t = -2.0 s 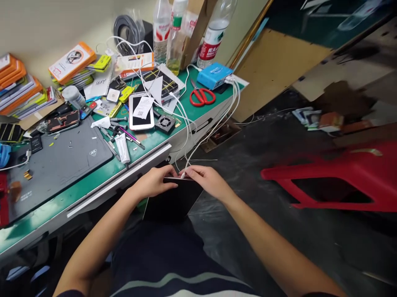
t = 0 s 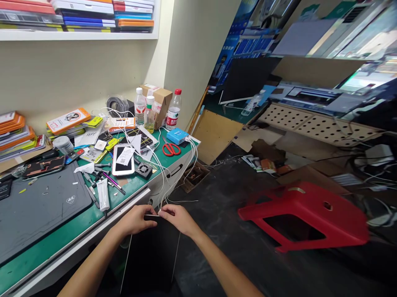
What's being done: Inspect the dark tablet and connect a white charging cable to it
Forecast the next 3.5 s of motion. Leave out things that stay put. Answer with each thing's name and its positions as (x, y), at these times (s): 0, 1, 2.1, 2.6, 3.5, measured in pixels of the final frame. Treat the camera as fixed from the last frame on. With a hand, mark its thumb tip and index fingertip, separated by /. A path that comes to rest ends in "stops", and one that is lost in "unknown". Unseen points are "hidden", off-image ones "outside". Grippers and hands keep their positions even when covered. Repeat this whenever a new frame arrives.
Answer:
left hand: (156, 224)/(155, 217) (159, 225)/(153, 225) stops

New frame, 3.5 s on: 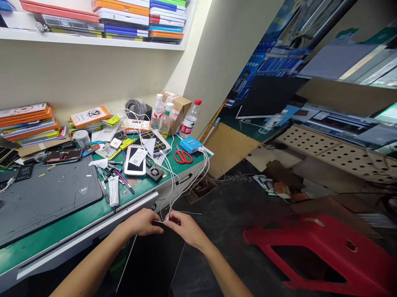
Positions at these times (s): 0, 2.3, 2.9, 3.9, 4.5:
white charging cable: (173, 202) hidden (173, 208) (173, 205) (162, 207)
left hand: (164, 232)/(158, 229) (166, 243)/(165, 236) (166, 238)/(161, 232) (164, 238)/(158, 230) (162, 238)/(159, 231)

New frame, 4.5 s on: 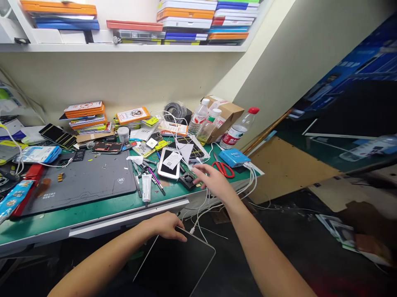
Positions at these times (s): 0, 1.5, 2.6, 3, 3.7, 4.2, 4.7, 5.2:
large dark tablet: (175, 264) (172, 252) (181, 241) (184, 239) stops
phone bundle with yellow rubber bands: (193, 148) (192, 149) (224, 147) (230, 153) (234, 164) stops
left hand: (187, 244)/(183, 236) (179, 245)/(179, 236) (175, 238)/(176, 236) stops
right hand: (193, 169)/(193, 170) (187, 150)/(191, 149) (213, 157)/(216, 144) (214, 167)/(221, 145) (219, 180)/(223, 149) (228, 182)/(217, 149) (226, 183)/(216, 150) (226, 181)/(217, 152)

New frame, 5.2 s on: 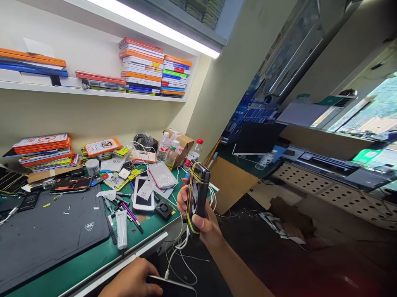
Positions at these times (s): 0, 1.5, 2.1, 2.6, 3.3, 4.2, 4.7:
large dark tablet: (172, 290) outside outside outside outside outside outside
phone bundle with yellow rubber bands: (198, 197) (191, 184) (203, 187) (238, 149) (176, 173) stops
left hand: (160, 296)/(160, 291) (163, 294)/(159, 295) (167, 294)/(161, 295) outside (160, 294)/outside (158, 294)/(148, 296) (156, 296)/outside
right hand: (196, 217)/(184, 186) (191, 175)/(189, 184) (203, 175)/(199, 186) (217, 158)/(236, 151) (170, 188)/(186, 172) (170, 186)/(188, 170) (170, 186)/(190, 172)

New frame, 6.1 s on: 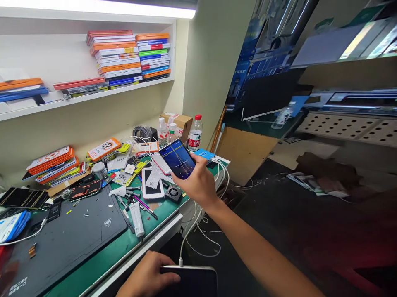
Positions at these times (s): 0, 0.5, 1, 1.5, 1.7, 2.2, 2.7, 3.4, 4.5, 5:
phone bundle with yellow rubber bands: (178, 160) (175, 163) (177, 160) (180, 156) (180, 156) (181, 155) (186, 157) (184, 154) (177, 152) (175, 150)
right hand: (171, 172)/(189, 154) (173, 173)/(189, 157) (172, 172)/(190, 154) (173, 170)/(192, 152) (173, 169)/(192, 152) (174, 170)/(193, 152) (180, 158)/(184, 156) (180, 158)/(185, 154) (170, 165)/(184, 148) (169, 164)/(185, 148)

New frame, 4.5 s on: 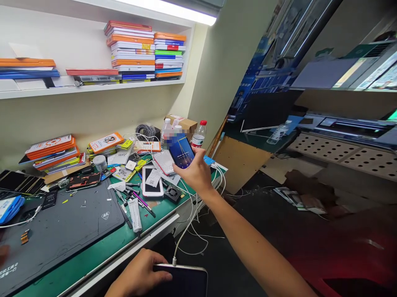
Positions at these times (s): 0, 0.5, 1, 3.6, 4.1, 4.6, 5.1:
large dark tablet: (180, 282) (181, 281) (182, 277) hidden hidden (186, 287) (184, 289)
phone bundle with yellow rubber bands: (182, 153) (180, 150) (190, 148) (203, 166) (203, 167) (196, 163) (176, 160)
right hand: (174, 164)/(190, 149) (173, 163)/(191, 149) (175, 163)/(201, 145) (216, 160)/(195, 155) (216, 161)/(194, 158) (205, 156)/(188, 153) (173, 151)/(173, 155)

